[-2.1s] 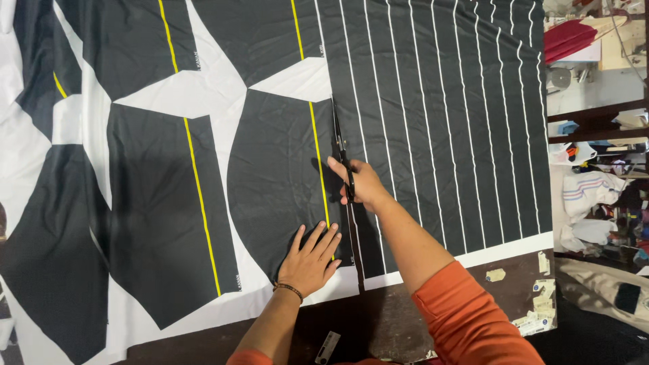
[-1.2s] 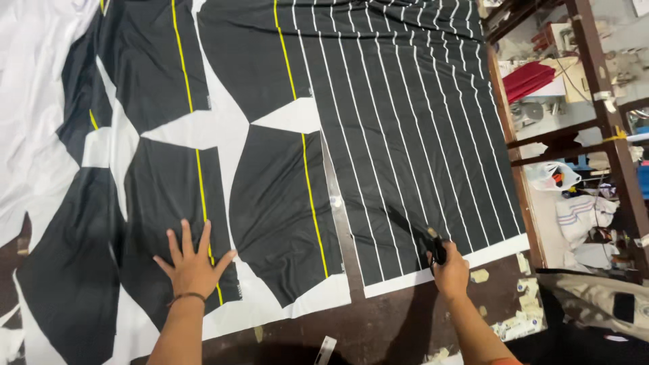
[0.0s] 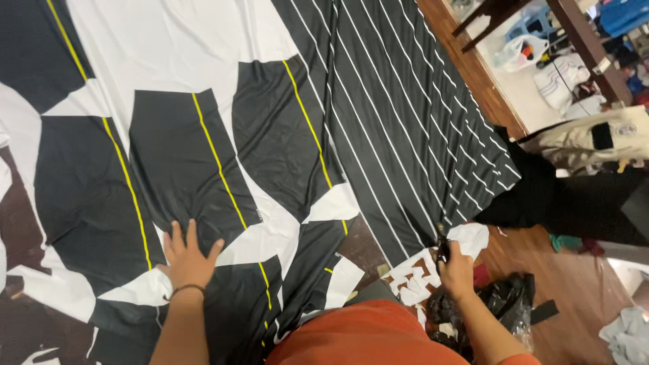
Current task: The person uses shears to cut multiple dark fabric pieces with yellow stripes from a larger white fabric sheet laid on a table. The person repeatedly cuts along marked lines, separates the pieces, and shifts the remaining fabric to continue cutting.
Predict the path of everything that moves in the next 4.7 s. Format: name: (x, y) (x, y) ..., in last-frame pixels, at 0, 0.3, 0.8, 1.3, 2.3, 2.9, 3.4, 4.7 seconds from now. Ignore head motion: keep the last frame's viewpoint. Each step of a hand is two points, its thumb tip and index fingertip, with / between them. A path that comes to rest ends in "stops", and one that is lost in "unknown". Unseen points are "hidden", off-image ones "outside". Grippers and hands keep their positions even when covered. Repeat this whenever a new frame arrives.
black-handled fabric shears: (442, 239) (429, 221) (435, 231) (395, 254) (386, 234) (386, 233) (384, 226) (371, 200)
white fabric sheet with dark striped panels: (243, 152) (247, 150) (256, 149) stops
left hand: (219, 243)/(192, 224) (219, 226)/(191, 208) (268, 251)/(258, 225) (337, 287)/(340, 259) (338, 287)/(340, 260) (362, 209)/(355, 179) stops
right hand: (435, 259)/(446, 252) (422, 236)/(434, 230) (421, 249)/(435, 251) (392, 269)/(404, 277) (379, 249)/(389, 255) (379, 245)/(393, 254) (377, 239)/(390, 247) (362, 212)/(376, 221)

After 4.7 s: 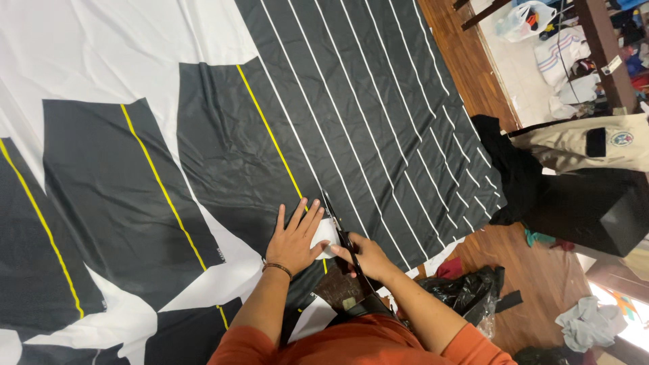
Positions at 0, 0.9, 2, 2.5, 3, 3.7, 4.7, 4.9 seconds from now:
black-handled fabric shears: (341, 233) (330, 207) (315, 174) (308, 156) (299, 143) (289, 119) (299, 120) (380, 142)
left hand: (328, 239)/(323, 208) (327, 240)/(324, 209) (327, 238)/(322, 209) (326, 238)/(322, 207) (325, 239)/(321, 209) (324, 239)/(321, 209) (322, 238)/(319, 208) (263, 214)/(251, 192)
right hand: (329, 250)/(345, 257) (319, 224)/(334, 231) (305, 194)/(321, 204) (296, 174)/(312, 185) (287, 159)/(306, 171) (277, 135)/(297, 147) (294, 139)/(313, 145) (367, 163)/(383, 160)

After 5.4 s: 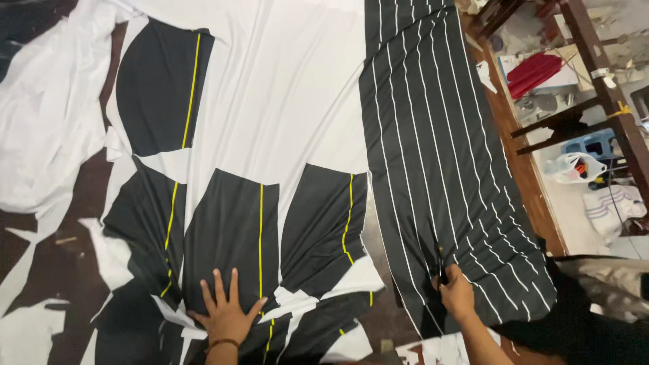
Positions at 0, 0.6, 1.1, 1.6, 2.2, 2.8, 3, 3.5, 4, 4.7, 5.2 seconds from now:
black-handled fabric shears: (442, 266) (428, 305) (423, 260) (408, 239) (401, 230) (400, 236) (394, 251) (386, 257) (385, 257) (370, 255) (358, 252)
white fabric sheet with dark striped panels: (309, 177) (299, 215) (305, 206) (303, 213) stops
left hand: (265, 300)/(233, 271) (313, 339)/(306, 311) (332, 336)/(330, 321) (335, 336)/(336, 328) (337, 335)/(335, 328) (338, 336)/(336, 330) (343, 339)/(341, 332) (347, 344)/(345, 335) stops
right hand: (437, 281)/(447, 281) (433, 331)/(435, 325) (431, 276)/(440, 273) (423, 251)/(429, 243) (416, 244)/(419, 233) (414, 252)/(418, 240) (406, 267)/(415, 259) (393, 278)/(404, 269) (392, 278)/(405, 270) (380, 274)/(393, 266) (366, 271)/(379, 265)

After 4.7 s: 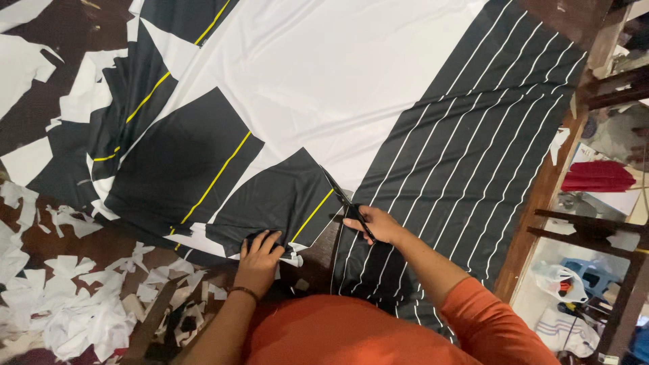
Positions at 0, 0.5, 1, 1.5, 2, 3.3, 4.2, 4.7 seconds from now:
black-handled fabric shears: (348, 204) (339, 193) (336, 186) (334, 183) (349, 162) (328, 155) (313, 165) (309, 163)
left hand: (278, 262)/(279, 255) (278, 261)/(279, 254) (278, 260)/(279, 255) (280, 257)/(279, 253) (307, 203)/(306, 179) (307, 196)/(306, 170) (272, 189)/(252, 154) (270, 188)/(254, 154)
right hand: (344, 224)/(360, 227) (335, 213)/(349, 217) (327, 203)/(342, 206) (328, 199)/(342, 202) (354, 179)/(366, 175) (334, 173)/(352, 165) (313, 183)/(330, 181) (303, 178)/(321, 176)

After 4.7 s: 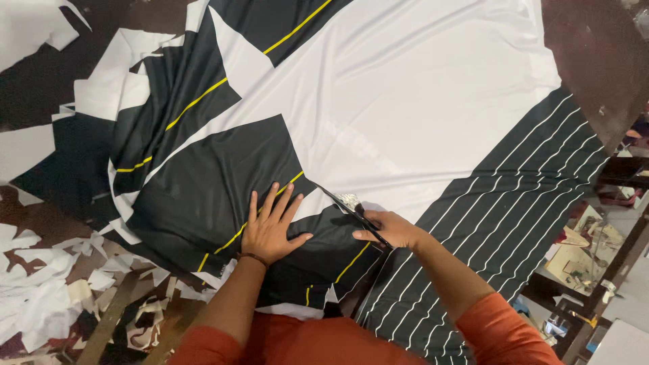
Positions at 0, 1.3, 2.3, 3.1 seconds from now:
black-handled fabric shears: (358, 217) (320, 212) (308, 193) (301, 177)
right hand: (352, 234)/(366, 232) (308, 236)/(324, 244) (296, 214)/(312, 223) (286, 197)/(303, 207)

